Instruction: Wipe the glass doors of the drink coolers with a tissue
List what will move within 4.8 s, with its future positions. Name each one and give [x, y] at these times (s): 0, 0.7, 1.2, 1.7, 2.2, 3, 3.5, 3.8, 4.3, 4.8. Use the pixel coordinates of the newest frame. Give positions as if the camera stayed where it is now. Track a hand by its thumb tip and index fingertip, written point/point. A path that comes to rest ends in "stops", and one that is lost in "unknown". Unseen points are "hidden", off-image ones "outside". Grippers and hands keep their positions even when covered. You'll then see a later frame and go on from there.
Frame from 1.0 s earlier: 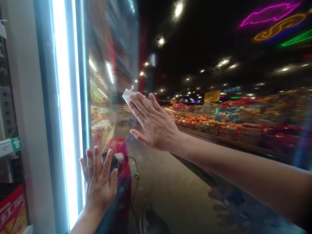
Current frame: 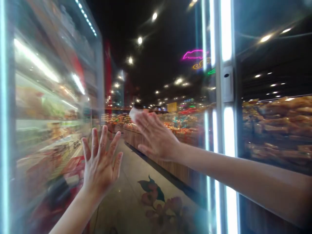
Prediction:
white tissue: [135, 114] [178, 115] [163, 83] [62, 111] [19, 69] outside outside outside [199, 9] [170, 13]
left hand: [118, 154]/[119, 135] [159, 150]/[168, 131] [123, 150]/[129, 132] [60, 144]/[53, 120] [37, 113]/[21, 82] [7, 27]/outside [46, 10]/outside [105, 1]/outside [174, 13]/outside [133, 21]/outside
right hand: [141, 139]/[139, 113] [179, 130]/[192, 108] [150, 119]/[155, 96] [79, 133]/[65, 105] [39, 88]/[22, 55] [10, 11]/outside [72, 2]/outside [138, 13]/outside [182, 26]/[197, 3] [165, 26]/outside

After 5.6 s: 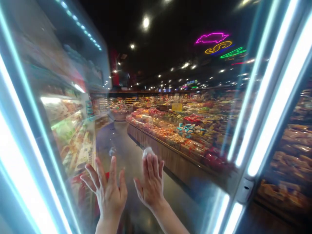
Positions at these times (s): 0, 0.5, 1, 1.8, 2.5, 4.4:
white tissue: [148, 153] [133, 162] [182, 139] [215, 128] [123, 120] [111, 86]
left hand: [121, 173]/[114, 160] [119, 175]/[113, 162] [150, 167]/[152, 153] [159, 163]/[166, 149] [118, 155]/[106, 138] [109, 136]/[100, 113]
right hand: [138, 169]/[147, 152] [132, 177]/[134, 159] [174, 161]/[182, 145] [195, 149]/[209, 132] [124, 149]/[122, 125] [114, 125]/[109, 96]

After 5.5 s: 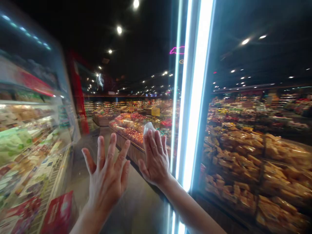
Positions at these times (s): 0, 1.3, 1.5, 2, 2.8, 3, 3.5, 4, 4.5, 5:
white tissue: [149, 128] outside outside [15, 179] [162, 170] [172, 150] [158, 162] [101, 163] [8, 165] outside
left hand: [127, 162]/[128, 142] outside outside outside [121, 187]/[127, 173] [131, 187]/[139, 173] [122, 190]/[124, 174] [64, 207]/[55, 189] outside unknown
right hand: [143, 152]/[151, 129] outside outside [18, 217]/[3, 186] [150, 189]/[159, 170] [155, 181]/[167, 161] [142, 185]/[156, 162] [80, 200]/[90, 172] outside outside

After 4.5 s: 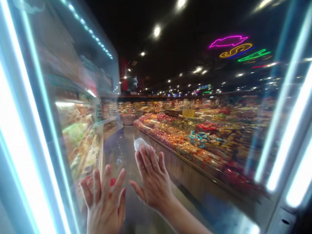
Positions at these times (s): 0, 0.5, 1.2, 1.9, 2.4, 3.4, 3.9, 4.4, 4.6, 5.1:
white tissue: [140, 144] [125, 168] [224, 128] [276, 145] [200, 182] [97, 145] [95, 83] [174, 56] [229, 40] [288, 55]
right hand: [132, 183]/[140, 159] [121, 190]/[118, 169] [202, 162]/[221, 141] [241, 175]/[269, 157] [195, 201]/[209, 183] [106, 183]/[96, 153] [111, 130]/[96, 96] [170, 109]/[172, 67] [205, 98]/[223, 53] [251, 103]/[306, 56]

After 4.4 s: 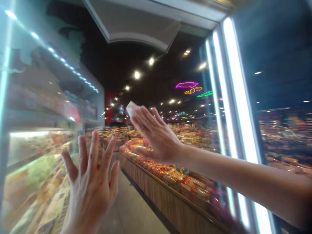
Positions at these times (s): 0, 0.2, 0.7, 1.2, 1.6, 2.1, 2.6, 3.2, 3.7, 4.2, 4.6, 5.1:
white tissue: [132, 109] [167, 101] [206, 110] [227, 104] [208, 97] [112, 133] [77, 123] [124, 159] [201, 193] [245, 212] [241, 213] [209, 201]
left hand: [114, 162]/[117, 140] [142, 153]/[150, 131] [196, 142]/[215, 120] [196, 143]/[214, 123] [166, 145]/[181, 124] [104, 158]/[108, 134] [54, 188]/[41, 163] [83, 218]/[74, 193] [145, 230]/[147, 203] outside/[215, 232] outside outside
right hand: [134, 149]/[131, 116] [162, 138]/[165, 109] [198, 140]/[214, 113] [208, 134]/[227, 111] [189, 131]/[202, 104] [119, 173]/[115, 131] [67, 188]/[71, 141] [114, 215]/[119, 172] [189, 226]/[199, 202] outside/[241, 215] outside/[241, 221] outside/[206, 215]

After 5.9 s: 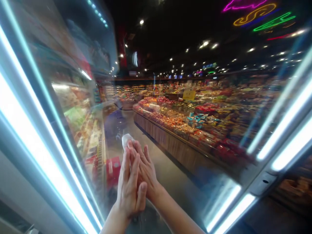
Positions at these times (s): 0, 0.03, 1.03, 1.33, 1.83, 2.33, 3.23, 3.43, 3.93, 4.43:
white tissue: [127, 140] [127, 140] [196, 138] [189, 135] [177, 148] [119, 135] [146, 156] [124, 135] [186, 145] [199, 125]
left hand: [143, 183]/[137, 160] [146, 182]/[139, 157] [185, 153]/[204, 140] [183, 152]/[202, 138] [170, 163]/[188, 153] [132, 158]/[138, 144] [138, 169]/[148, 159] [137, 156]/[139, 142] [178, 160]/[192, 148] [197, 145]/[215, 130]
right hand: [129, 163]/[123, 149] [130, 162]/[122, 148] [200, 149]/[214, 132] [203, 149]/[217, 133] [207, 149]/[225, 134] [170, 157]/[185, 145] [172, 157]/[186, 145] [172, 157]/[185, 145] [209, 147]/[231, 133] [209, 150]/[226, 134]

